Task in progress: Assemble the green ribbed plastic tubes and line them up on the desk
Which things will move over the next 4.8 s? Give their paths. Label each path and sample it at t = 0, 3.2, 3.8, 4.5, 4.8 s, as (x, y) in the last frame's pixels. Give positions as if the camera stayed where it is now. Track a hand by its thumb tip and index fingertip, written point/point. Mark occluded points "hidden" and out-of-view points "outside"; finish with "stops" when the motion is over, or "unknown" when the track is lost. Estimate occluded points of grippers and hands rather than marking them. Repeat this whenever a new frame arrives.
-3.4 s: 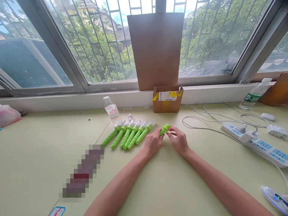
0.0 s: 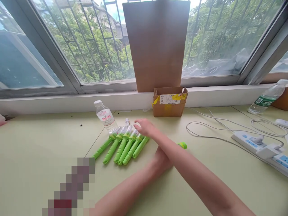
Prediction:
green ribbed plastic tube: (181, 146) hidden (174, 143) (165, 144) (166, 143)
clear plastic tube with white cap: (128, 124) (159, 119) (192, 137) (181, 135) (180, 138)
right hand: (134, 125)/(134, 123) (157, 118)/(157, 120) (187, 131)/(192, 135) (181, 131)/(179, 132) (181, 137)/(176, 136)

